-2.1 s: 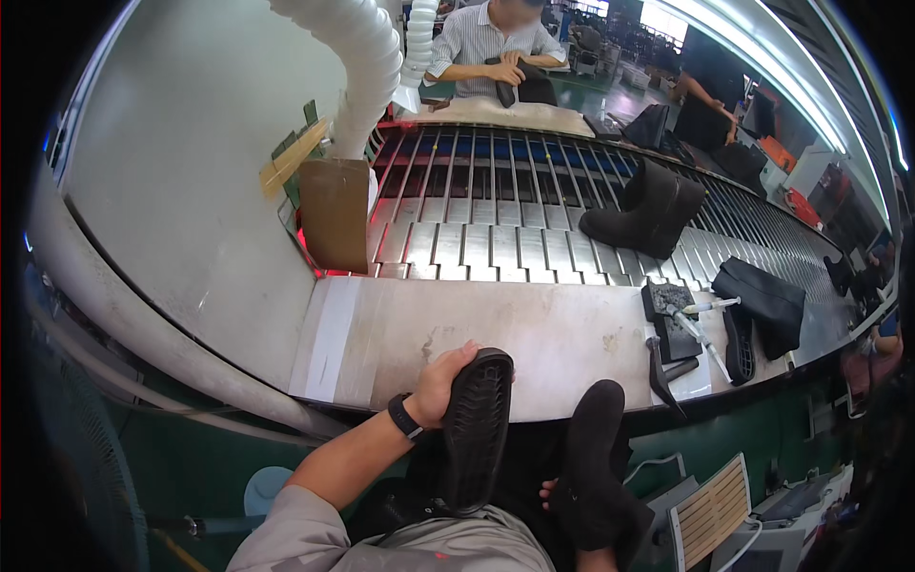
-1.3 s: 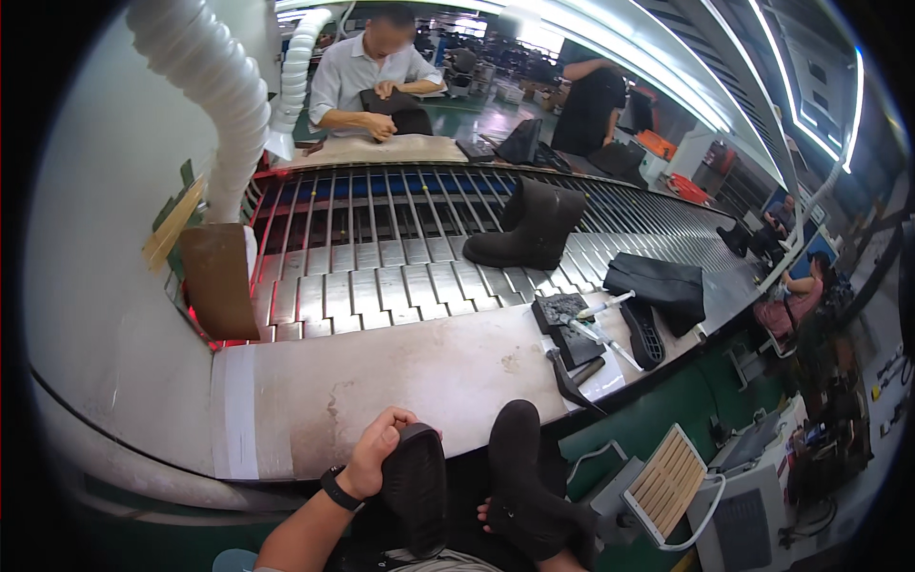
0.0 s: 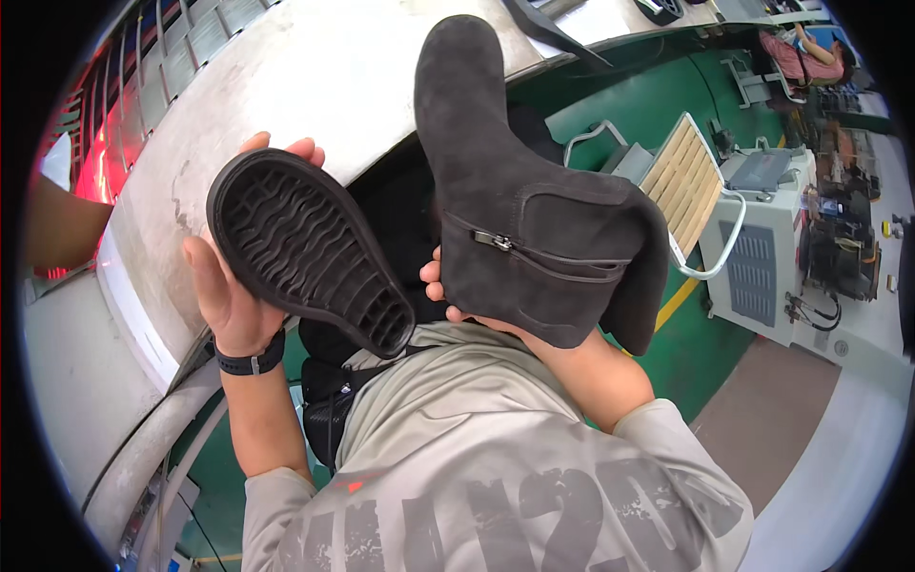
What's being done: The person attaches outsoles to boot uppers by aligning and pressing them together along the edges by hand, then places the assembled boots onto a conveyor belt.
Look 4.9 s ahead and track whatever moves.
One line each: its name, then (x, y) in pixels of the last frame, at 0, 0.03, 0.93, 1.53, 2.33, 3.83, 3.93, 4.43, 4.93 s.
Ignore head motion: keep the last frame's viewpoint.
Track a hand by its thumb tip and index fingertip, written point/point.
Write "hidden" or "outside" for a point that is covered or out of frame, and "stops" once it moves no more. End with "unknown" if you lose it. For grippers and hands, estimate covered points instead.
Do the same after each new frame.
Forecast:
black rubber outsole: (310, 249) (306, 251) (239, 219) (253, 213) (255, 216) (371, 146) (388, 134) (391, 154) (398, 157)
black suede zippered boot upper: (526, 222) (527, 220) (476, 291) (430, 306) (425, 308) (469, 239) (486, 234) (475, 249) (485, 265)
left hand: (161, 249)/(267, 138) (158, 248)/(263, 139) (221, 369)/(278, 101) (319, 353)/(302, 102) (316, 335)/(301, 109) (373, 243)/(270, 73) (386, 246)/(291, 95) (378, 222)/(348, 135) (398, 223)/(352, 148)
right hand: (506, 218)/(445, 245) (504, 219)/(443, 246) (436, 276)/(418, 289) (391, 316)/(395, 305) (386, 308)/(390, 302) (440, 260)/(411, 297) (445, 258)/(415, 302) (443, 260)/(428, 326) (429, 240)/(418, 305)

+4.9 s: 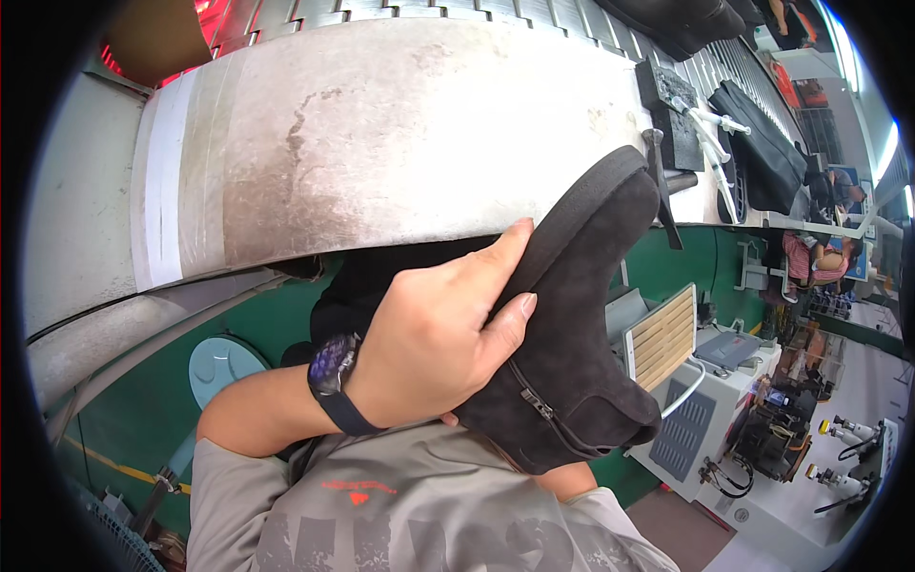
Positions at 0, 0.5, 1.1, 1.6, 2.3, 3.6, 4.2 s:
black rubber outsole: (540, 249) (599, 226) (662, 58) (714, 100) (723, 77) (629, 42) (634, 38)
black suede zippered boot upper: (565, 365) (604, 372) (518, 114) (648, 84) (647, 52) (512, 114) (525, 112)
left hand: (528, 306)/(529, 227) (652, 190)/(633, 158) (663, 118)/outside (626, 140)/(621, 2) (621, 129)/outside (586, 81)/outside (584, 92)/outside
right hand: (510, 318)/(472, 363) (549, 305)/(504, 344) (512, 125)/(587, 107) (755, 53)/(775, 38) (737, 7)/outside (610, 64)/(625, 41) (627, 50)/(651, 81)

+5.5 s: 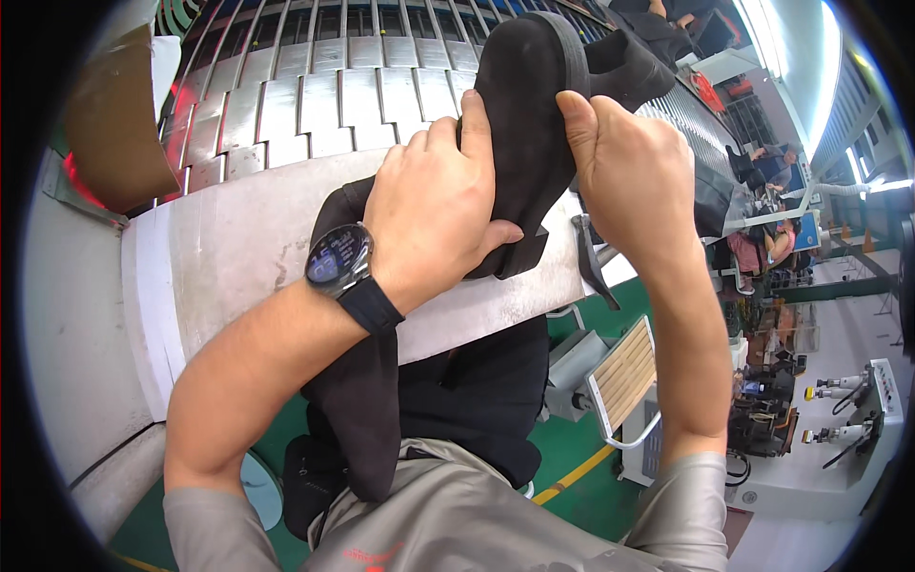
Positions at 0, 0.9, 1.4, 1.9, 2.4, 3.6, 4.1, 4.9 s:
black rubber outsole: (566, 164) (568, 164) (601, 189) (565, 209) (499, 269) (450, 317) (503, 204) (510, 235)
black suede zippered boot upper: (512, 179) (511, 163) (532, 170) (499, 211) (409, 272) (345, 303) (389, 199) (390, 237)
left hand: (499, 222)/(473, 93) (489, 239)/(466, 103) (496, 260)/(488, 114) (486, 285)/(499, 126) (406, 359)/(448, 275) (335, 366)/(354, 318) (453, 129)/(379, 45) (461, 160)/(407, 65)
right hand: (564, 97)/(603, 146) (558, 50)/(593, 124) (591, 24)/(588, 113) (565, 13)/(510, 58) (525, 126)/(494, 159) (522, 187)/(473, 228) (518, 152)/(470, 162) (593, 94)/(551, 52)

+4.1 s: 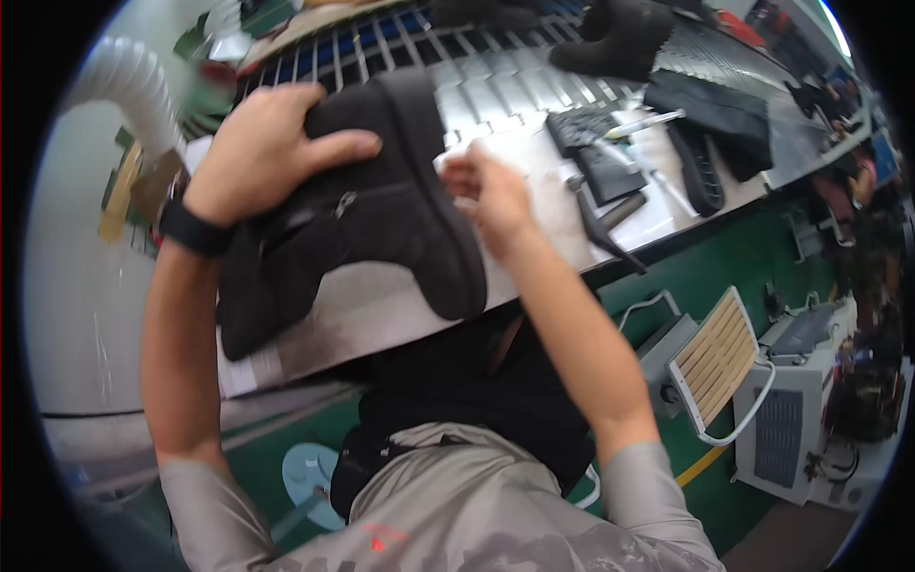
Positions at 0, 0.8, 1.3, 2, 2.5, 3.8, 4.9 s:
black rubber outsole: (437, 186) (436, 208) (435, 190) (423, 203) (419, 183) (443, 186) (514, 256)
black suede zippered boot upper: (343, 207) (339, 230) (341, 228) (336, 240) (344, 236) (367, 198) (437, 275)
left hand: (359, 150)/(308, 119) (352, 168)/(315, 127) (365, 165)/(310, 146) (347, 192)/(311, 141) (356, 185)/(310, 129) (393, 245)/(332, 143) (467, 395)/(414, 277)
right hand: (474, 142)/(446, 164) (450, 72)/(417, 60) (440, 212)/(434, 189) (469, 66)/(424, 67) (413, 62)/(378, 73) (461, 85)/(433, 80) (555, 342)/(539, 271)

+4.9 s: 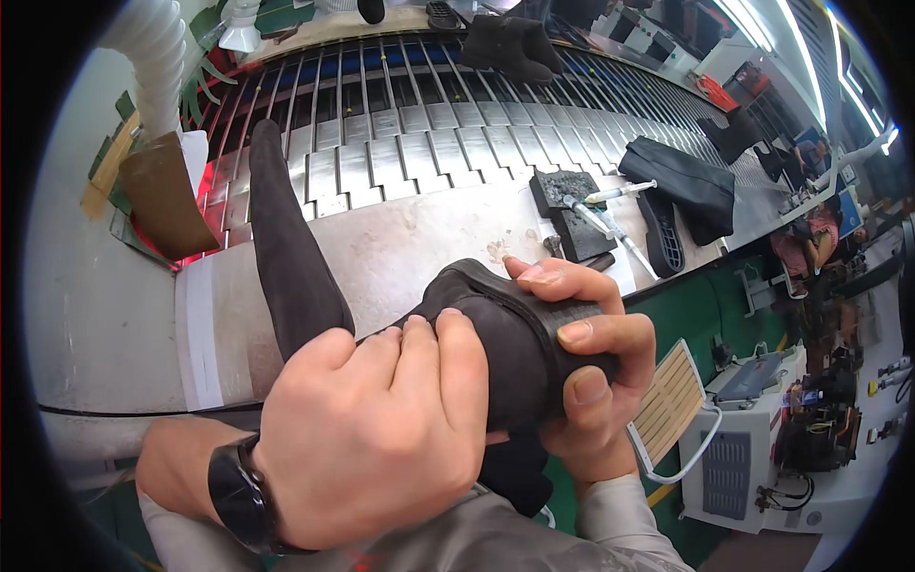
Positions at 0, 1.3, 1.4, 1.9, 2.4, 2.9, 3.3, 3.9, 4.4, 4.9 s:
black rubber outsole: (536, 312) (427, 311) (431, 312) (435, 337) (438, 329) (444, 315) (438, 300) (461, 290) (472, 302) (462, 287)
black suede zippered boot upper: (465, 322) (330, 273) (333, 273) (353, 281) (353, 281) (351, 284) (330, 268) (328, 273) (331, 281) (325, 268)
left hand: (470, 430)/(444, 321) (363, 389)/(356, 323) (374, 404)/(356, 327) (438, 392)/(384, 317) (433, 395)/(411, 344) (420, 381)/(423, 331) (438, 354)/(409, 246) (453, 327)/(413, 249) (467, 340)/(435, 246) (454, 316)/(431, 247)
right hand: (570, 386)/(559, 327) (433, 378)/(421, 335) (446, 371)/(435, 328) (462, 351)/(419, 319) (459, 336)/(418, 297) (456, 323)/(440, 295) (461, 317)/(453, 264) (485, 291)/(508, 294) (489, 246)/(466, 288) (502, 215)/(503, 235)

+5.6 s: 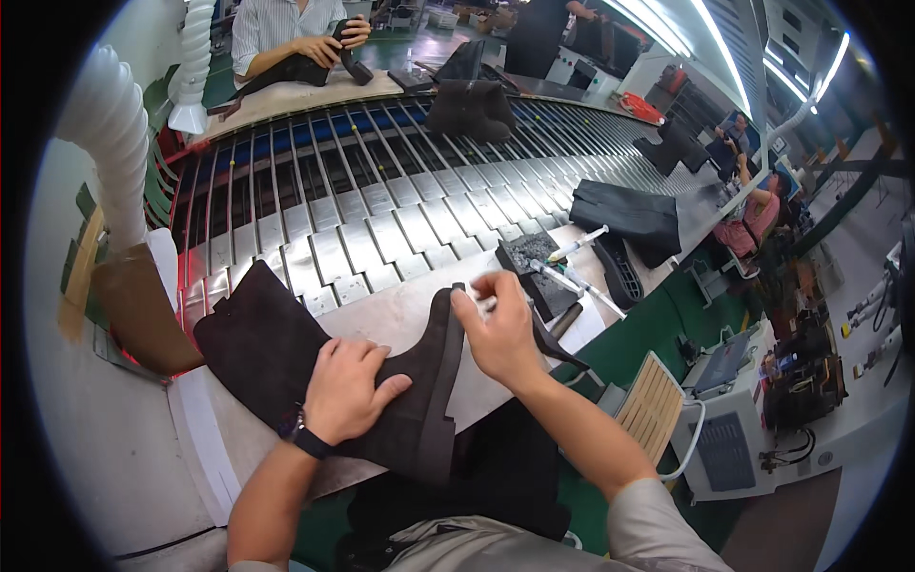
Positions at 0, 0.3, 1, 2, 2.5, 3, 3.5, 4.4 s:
black rubber outsole: (445, 389) (485, 399) (484, 415) (480, 375) (466, 395) (479, 392) (477, 386) (546, 355)
black suede zippered boot upper: (322, 365) (359, 400) (400, 409) (378, 411) (368, 372) (370, 372) (377, 382) (418, 321)
left hand: (403, 379)/(387, 348) (449, 378)/(402, 351) (456, 395)/(411, 366) (460, 402)/(421, 321) (445, 449)/(429, 380) (438, 419)/(436, 375) (438, 492)/(418, 446) (360, 272)/(306, 211)
right hand: (465, 286)/(481, 289) (489, 377)/(482, 389) (484, 404)/(469, 401) (490, 351)/(475, 377) (493, 414)/(473, 385) (459, 372)/(490, 383) (432, 296)/(434, 310) (501, 410)/(539, 291)

